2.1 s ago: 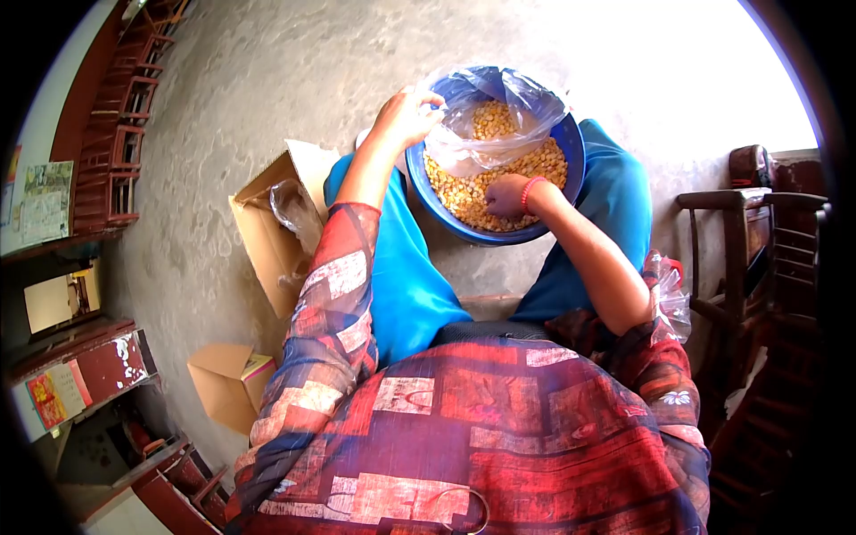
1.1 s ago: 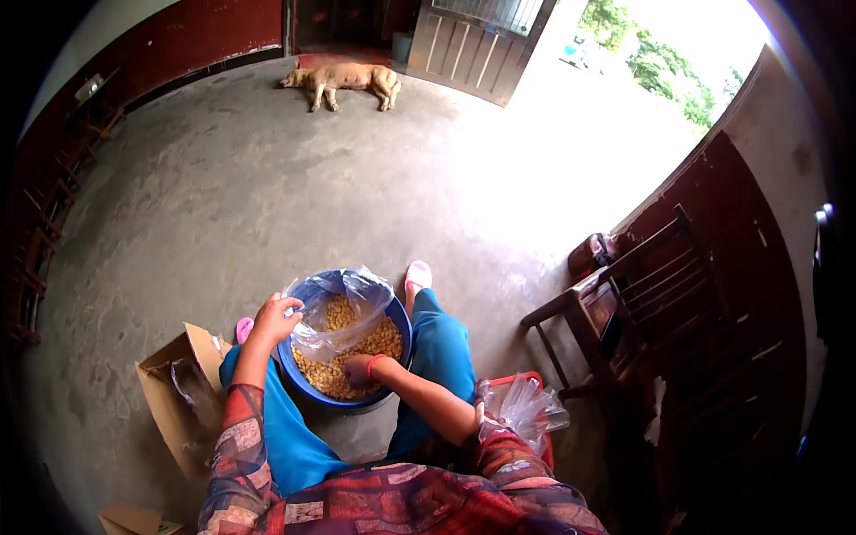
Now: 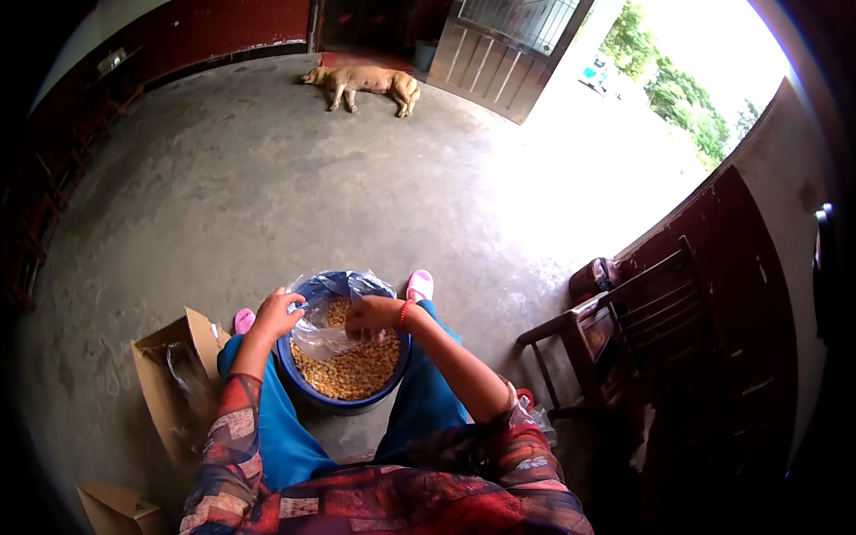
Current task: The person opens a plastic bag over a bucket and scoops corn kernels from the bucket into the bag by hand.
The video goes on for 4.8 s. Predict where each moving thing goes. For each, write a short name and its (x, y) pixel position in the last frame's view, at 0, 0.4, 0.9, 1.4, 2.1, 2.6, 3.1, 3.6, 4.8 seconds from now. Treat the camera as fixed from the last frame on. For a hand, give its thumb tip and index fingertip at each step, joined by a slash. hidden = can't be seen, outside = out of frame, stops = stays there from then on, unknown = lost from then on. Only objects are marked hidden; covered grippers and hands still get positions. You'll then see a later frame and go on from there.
right hand: (351, 326)/(349, 333) (364, 349)/(364, 345) (366, 385)/(366, 379) (371, 389)/(366, 382) (361, 364)/(360, 359) (364, 362)/(362, 360) (362, 369)/(361, 366) (340, 314)/(330, 314) (337, 385)/(337, 383)

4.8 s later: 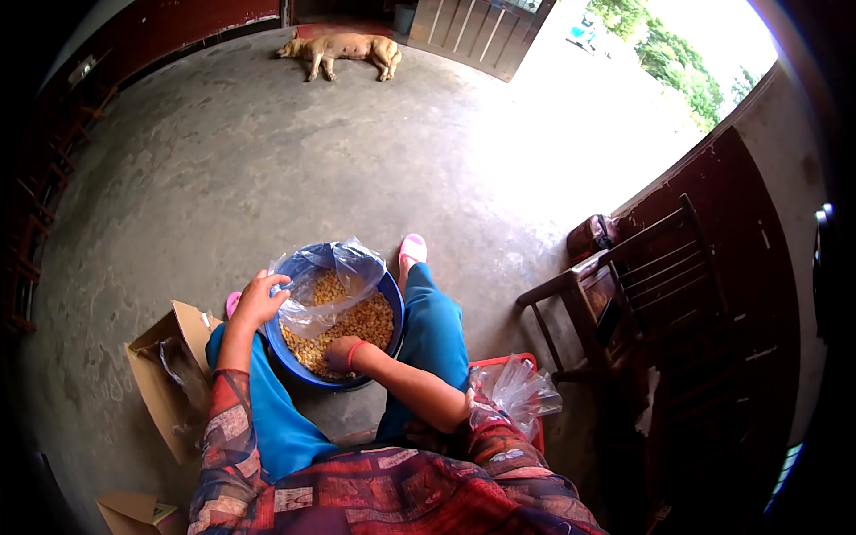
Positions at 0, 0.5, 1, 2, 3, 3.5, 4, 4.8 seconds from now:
clear plastic bag: (328, 286) (327, 287) (328, 286) (328, 287) (309, 291) (315, 293) (315, 293) (319, 287)
right hand: (332, 364)/(332, 362) (323, 362)/(325, 361) (328, 366)/(327, 370) (333, 363)/(334, 363) (301, 288)/(290, 290) (324, 349)/(319, 341) (316, 368)/(322, 365) (303, 338)/(311, 348)

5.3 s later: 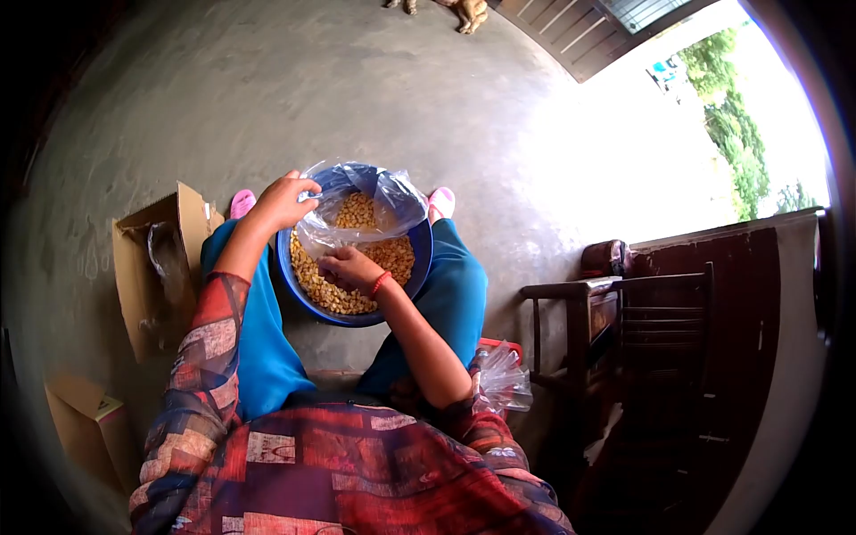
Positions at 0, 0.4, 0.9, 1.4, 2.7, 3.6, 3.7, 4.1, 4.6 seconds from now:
right hand: (319, 259)/(326, 275) (313, 294)/(314, 298) (326, 216)/(321, 221) (344, 264)/(341, 259) (332, 290)/(340, 291) (333, 289)/(339, 288) (330, 289)/(336, 289) (323, 294)/(327, 300) (336, 237)/(324, 240)

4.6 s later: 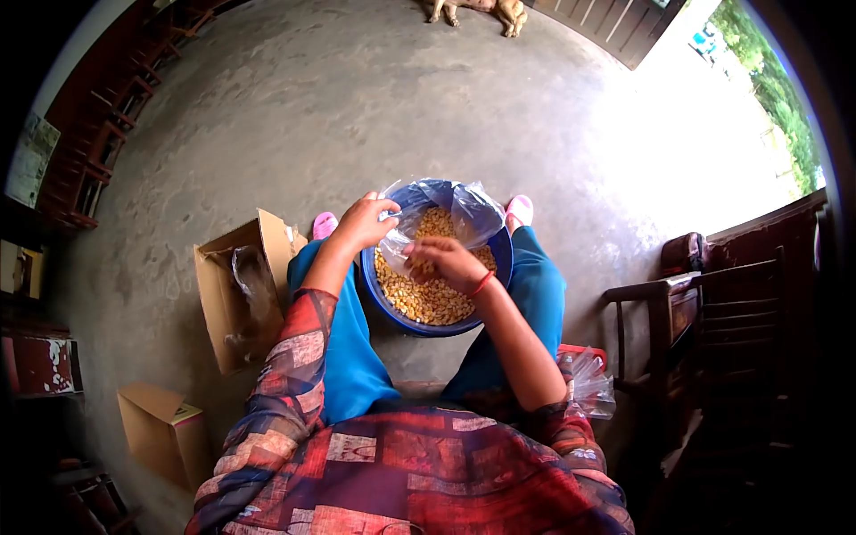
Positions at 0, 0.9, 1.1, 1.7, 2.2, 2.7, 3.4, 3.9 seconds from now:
right hand: (418, 251)/(407, 254) (427, 284)/(422, 279) (419, 299)/(413, 294) (403, 310)/(410, 315) (404, 289)/(411, 303) (408, 306)/(412, 312) (426, 310)/(427, 315) (409, 251)/(399, 255)

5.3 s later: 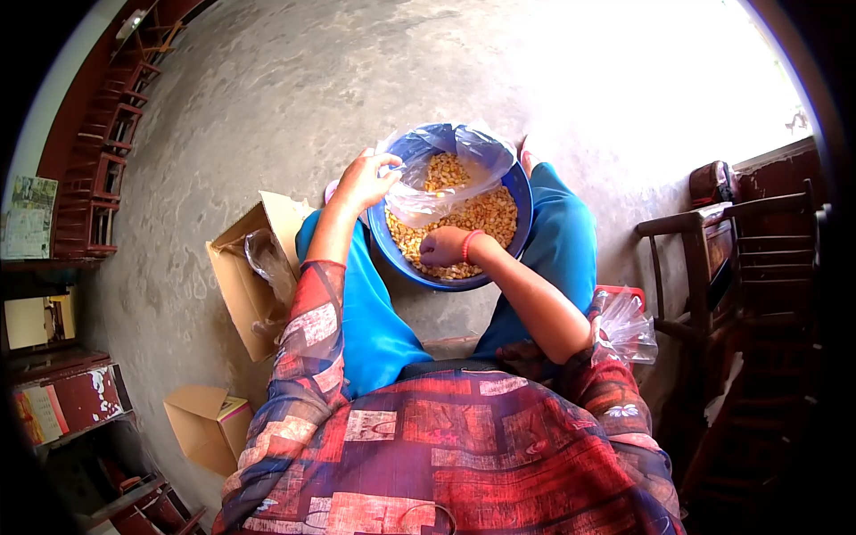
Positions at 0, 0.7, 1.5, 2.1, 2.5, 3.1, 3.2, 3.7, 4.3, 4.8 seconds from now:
left hand: (397, 176)/(398, 163) (395, 176)/(397, 163) (408, 234)/(415, 211) (393, 192)/(386, 165) (394, 199)/(387, 169) outside/(660, 472) unknown
right hand: (422, 263)/(428, 260) (413, 232)/(419, 244) (420, 239)/(430, 247) (417, 241)/(423, 252) (430, 165)/(422, 169) (451, 217)/(449, 220) (448, 219)/(446, 221) (443, 227)/(442, 224) (453, 241)/(447, 233) (451, 263)/(455, 262)

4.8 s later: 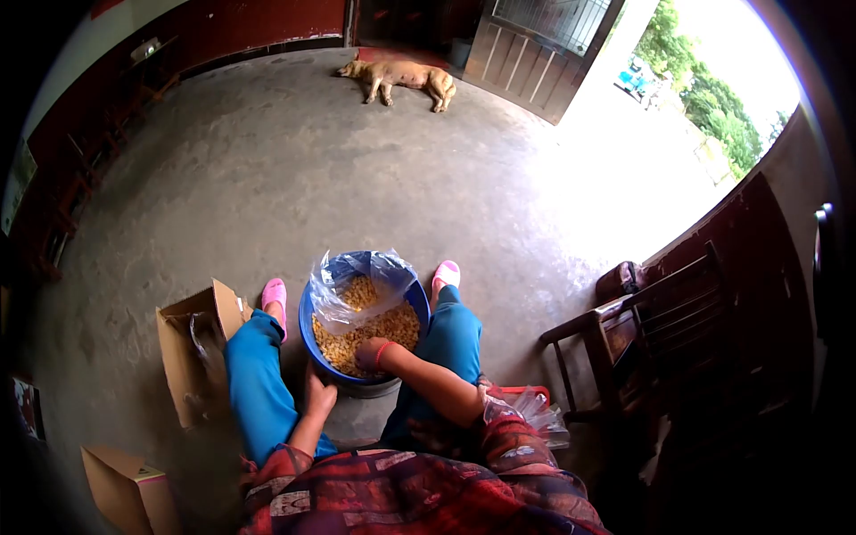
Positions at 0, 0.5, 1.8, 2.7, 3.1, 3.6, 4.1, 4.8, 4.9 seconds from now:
left hand: (332, 377)/(314, 351) (328, 370)/(306, 343) (328, 290)/(321, 270) (312, 273)/(310, 267) (319, 285)/(315, 269) (317, 286)/(313, 269) (323, 281)/(320, 281) (327, 284)/(325, 289) (327, 284)/(325, 290)
right hand: (363, 365)/(367, 366) (346, 336)/(345, 346) (351, 336)/(349, 342) (349, 312)/(353, 323) (350, 266)/(343, 268) (371, 317)/(368, 301) (351, 335)/(349, 331) (350, 366)/(358, 363) (350, 364)/(356, 361)

